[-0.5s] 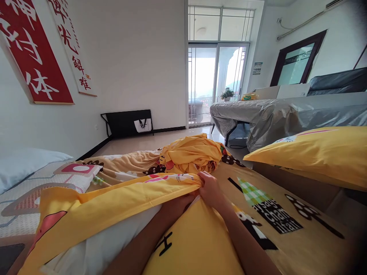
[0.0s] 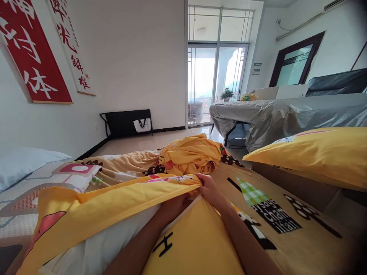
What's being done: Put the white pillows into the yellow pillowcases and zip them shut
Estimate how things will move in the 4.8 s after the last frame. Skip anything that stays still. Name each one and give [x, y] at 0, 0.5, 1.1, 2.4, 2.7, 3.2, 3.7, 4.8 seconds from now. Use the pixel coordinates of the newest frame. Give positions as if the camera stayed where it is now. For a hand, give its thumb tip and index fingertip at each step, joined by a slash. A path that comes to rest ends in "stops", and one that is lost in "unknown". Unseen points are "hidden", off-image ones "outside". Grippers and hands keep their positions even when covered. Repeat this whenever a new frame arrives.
right hand: [196, 189]/[188, 184] [198, 190]/[191, 186] [199, 189]/[192, 185] [200, 190]/[191, 186] [200, 189]/[190, 184] [198, 189]/[194, 188] [197, 189]/[193, 187] [197, 188]/[190, 184]

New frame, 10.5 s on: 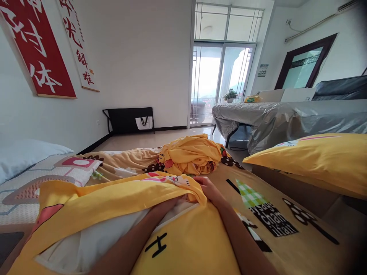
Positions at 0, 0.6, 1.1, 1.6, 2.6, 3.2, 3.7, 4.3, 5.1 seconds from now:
yellow rabbit pillowcase: [138, 200] [137, 199] [131, 200] [119, 231] [125, 266] outside [116, 263] outside outside
white pillow: [103, 239] [95, 243] [86, 248] outside outside hidden outside hidden hidden
right hand: [189, 183]/[187, 186] [190, 198]/[183, 192] [203, 172]/[202, 170] [205, 153]/[210, 153] [262, 99]/[255, 108] [283, 30]/[292, 52] [280, 57]/[268, 60] outside/[291, 2] [314, 159]/[274, 156]

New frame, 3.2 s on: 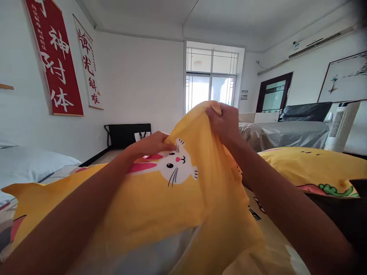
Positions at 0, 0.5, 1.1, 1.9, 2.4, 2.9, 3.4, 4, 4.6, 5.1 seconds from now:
yellow rabbit pillowcase: [149, 206] [145, 203] [157, 201] [164, 200] [165, 204] [163, 208] [163, 208] [164, 209] stops
white pillow: [149, 256] [145, 253] [150, 249] [154, 245] [153, 248] [155, 248] [157, 250] [162, 253] stops
left hand: [176, 148]/[170, 152] [172, 145]/[156, 149] [200, 116]/[193, 122] [205, 116]/[195, 126] [205, 119]/[196, 128] [204, 126]/[195, 135] [206, 127]/[197, 134] [211, 126]/[202, 134] [212, 129]/[205, 138] [212, 136]/[206, 140]
right hand: [207, 110]/[212, 117] [213, 115]/[209, 116] [206, 105]/[206, 105] [219, 154]/[214, 155] [201, 171]/[193, 161] [207, 173]/[202, 164] [210, 170]/[204, 163] [214, 162]/[209, 157] [210, 165]/[205, 155] [209, 156]/[211, 152]

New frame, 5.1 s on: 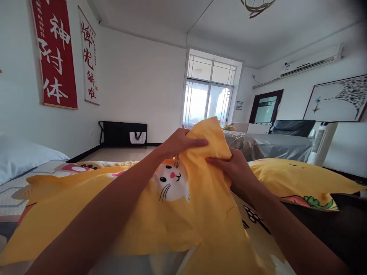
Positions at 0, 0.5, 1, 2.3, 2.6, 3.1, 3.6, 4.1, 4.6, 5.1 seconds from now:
yellow rabbit pillowcase: [154, 215] [154, 217] [146, 214] [131, 216] [145, 215] [157, 214] [154, 214] [152, 214] [148, 211] [144, 205]
white pillow: [149, 264] [151, 267] [148, 263] [147, 266] [153, 262] [167, 266] [167, 266] [166, 264] [162, 258] [143, 247]
left hand: [210, 142]/[204, 145] [212, 145]/[203, 145] [180, 161]/[177, 168] [166, 156]/[158, 156] [209, 144]/[198, 146] [221, 141]/[205, 144] [223, 143]/[207, 146] [223, 143]/[204, 145] [231, 144]/[210, 145] [197, 146]/[194, 135]
right hand: [206, 161]/[207, 158] [207, 161]/[203, 154] [208, 154]/[208, 151] [214, 135]/[213, 142] [215, 134]/[214, 141] [211, 174]/[205, 167] [211, 169]/[208, 164] [220, 175]/[217, 171] [209, 181]/[208, 178] [210, 174]/[211, 180]

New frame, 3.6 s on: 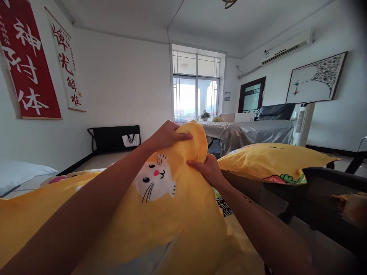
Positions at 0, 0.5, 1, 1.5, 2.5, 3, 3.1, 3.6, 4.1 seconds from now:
yellow rabbit pillowcase: [135, 214] [134, 214] [130, 212] [131, 207] [121, 202] [89, 214] [88, 223] [90, 226] [84, 226]
white pillow: [146, 260] [146, 258] [144, 253] [131, 246] [137, 244] [98, 274] outside outside outside
left hand: [195, 137]/[182, 142] [194, 137]/[179, 141] [201, 137]/[183, 141] [173, 143]/[173, 132] [140, 154]/[136, 163] [106, 150]/[89, 151] [106, 162]/[90, 165] [93, 182]/[85, 189] [89, 169]/[77, 177]
right hand: [189, 163]/[188, 159] [197, 167]/[198, 164] [190, 174]/[191, 172] [192, 167]/[194, 173] [196, 160]/[198, 167] [180, 163]/[179, 163] [179, 162]/[178, 162] [170, 171]/[171, 174] [179, 190]/[172, 185]

